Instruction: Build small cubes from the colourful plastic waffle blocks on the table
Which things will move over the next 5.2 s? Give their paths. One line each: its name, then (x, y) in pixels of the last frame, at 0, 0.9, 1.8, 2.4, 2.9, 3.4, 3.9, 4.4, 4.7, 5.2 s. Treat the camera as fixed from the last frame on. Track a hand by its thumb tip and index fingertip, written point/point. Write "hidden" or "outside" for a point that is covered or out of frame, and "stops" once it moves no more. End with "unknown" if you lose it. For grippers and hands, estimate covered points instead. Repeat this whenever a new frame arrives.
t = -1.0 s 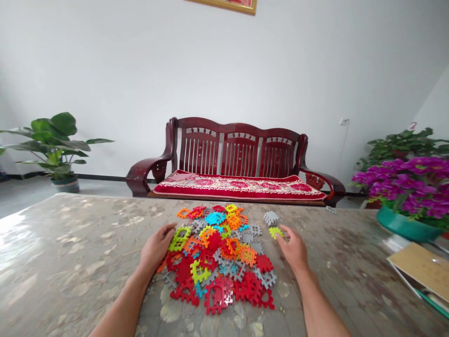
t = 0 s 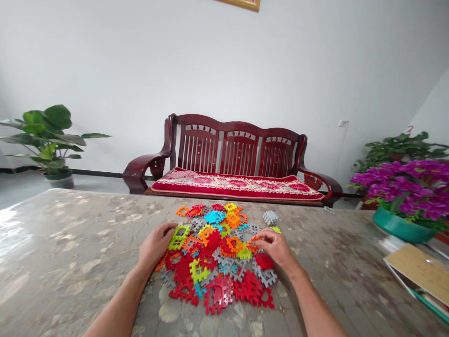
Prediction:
orange slotted waffle block: (254, 245) (289, 232) (287, 245) (278, 246) (284, 247) stops
red solid waffle block: (263, 261) (263, 261) (263, 261) (263, 261) (263, 260) (267, 261) (287, 235) (294, 229) (293, 228) (285, 228)
grey solid waffle block: (256, 247) (256, 247) (256, 247) (256, 247) (256, 247) (256, 247) (281, 234) (271, 233) stops
right hand: (257, 240)/(255, 239) (289, 237)/(292, 230) (290, 251)/(291, 243) (281, 245)/(281, 241) (264, 273)/(260, 249) (274, 271)/(264, 247) (290, 243)/(289, 229) (295, 238)/(294, 227) (293, 234)/(294, 221) (288, 231)/(287, 228)

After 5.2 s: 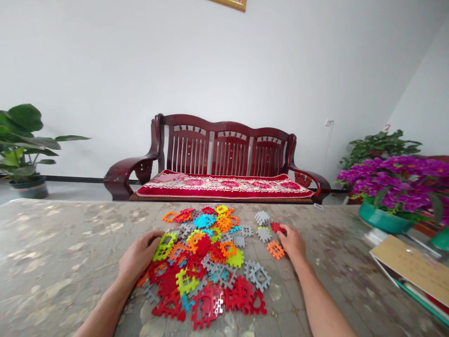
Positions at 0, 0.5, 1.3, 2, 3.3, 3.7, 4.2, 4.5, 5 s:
grey solid waffle block: (264, 235) (264, 234) (272, 224) (263, 221) (249, 233) stops
right hand: (280, 231)/(279, 227) (264, 241)/(268, 227) (273, 228)/(278, 221) (266, 230)/(270, 220) (280, 239)/(277, 238) (277, 236)/(274, 230) (273, 231)/(269, 231) (243, 250)/(238, 246) (218, 263)/(214, 240)

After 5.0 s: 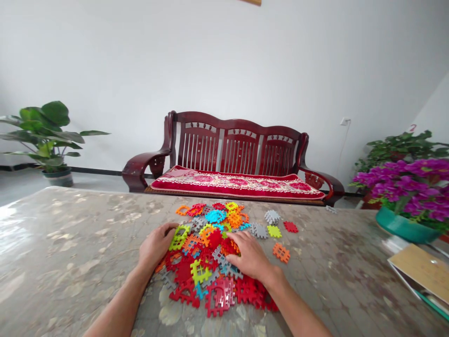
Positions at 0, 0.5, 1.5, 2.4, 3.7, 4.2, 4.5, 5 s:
red solid waffle block: (228, 248) (228, 248) (223, 252) (226, 253) (290, 225) stops
right hand: (229, 257)/(225, 235) (229, 248)/(228, 233) (227, 248)/(226, 234) (222, 263)/(221, 239) (291, 229)/(298, 219) (290, 227)/(299, 221) (287, 226)/(296, 219) (291, 230)/(295, 224)

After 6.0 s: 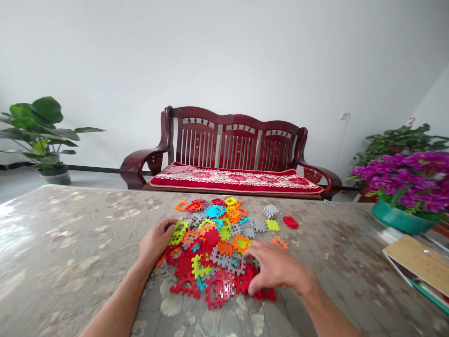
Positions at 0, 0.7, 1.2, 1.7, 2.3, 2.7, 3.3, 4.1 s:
red square cutout waffle block: (250, 276) (247, 259) (261, 228) (251, 233) (250, 233) (263, 218) (292, 221) (290, 221)
right hand: (250, 297)/(245, 263) (251, 275)/(240, 247) (267, 238)/(258, 218) (259, 239)/(256, 222) (255, 241)/(247, 224) (263, 224)/(265, 209) (295, 224)/(305, 218) (290, 221)/(296, 215)

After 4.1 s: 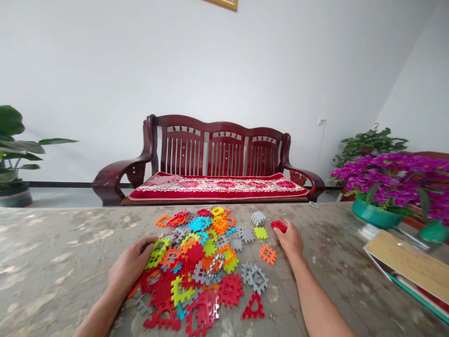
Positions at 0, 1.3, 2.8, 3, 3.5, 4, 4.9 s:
red square cutout waffle block: (231, 289) (230, 285) (236, 240) (237, 242) (236, 239) (236, 237) (233, 235)
right hand: (278, 227)/(284, 220) (238, 294)/(228, 279) (242, 248)/(235, 233) (244, 248)/(234, 237) (236, 245)/(237, 236) (238, 243)/(240, 236) (238, 242)/(239, 233)

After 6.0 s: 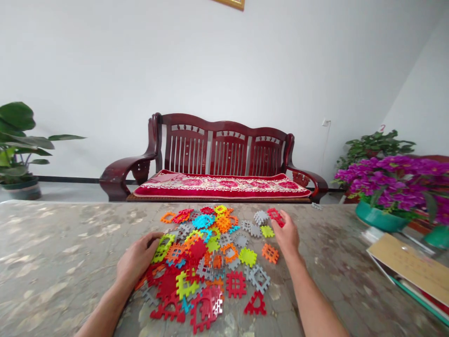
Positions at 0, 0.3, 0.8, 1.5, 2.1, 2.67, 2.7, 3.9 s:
red square cutout waffle block: (276, 216) (283, 225) stops
red square cutout waffle block: (236, 285) (236, 285) (236, 285) (236, 285) (234, 283) (245, 248) (245, 248) (236, 249)
right hand: (274, 220)/(280, 211) (285, 228)/(291, 220) (281, 229)/(289, 221) (237, 248)/(233, 249) (236, 301)/(233, 276) (245, 245)/(241, 240) (246, 246)/(241, 239) (237, 266)/(234, 239)

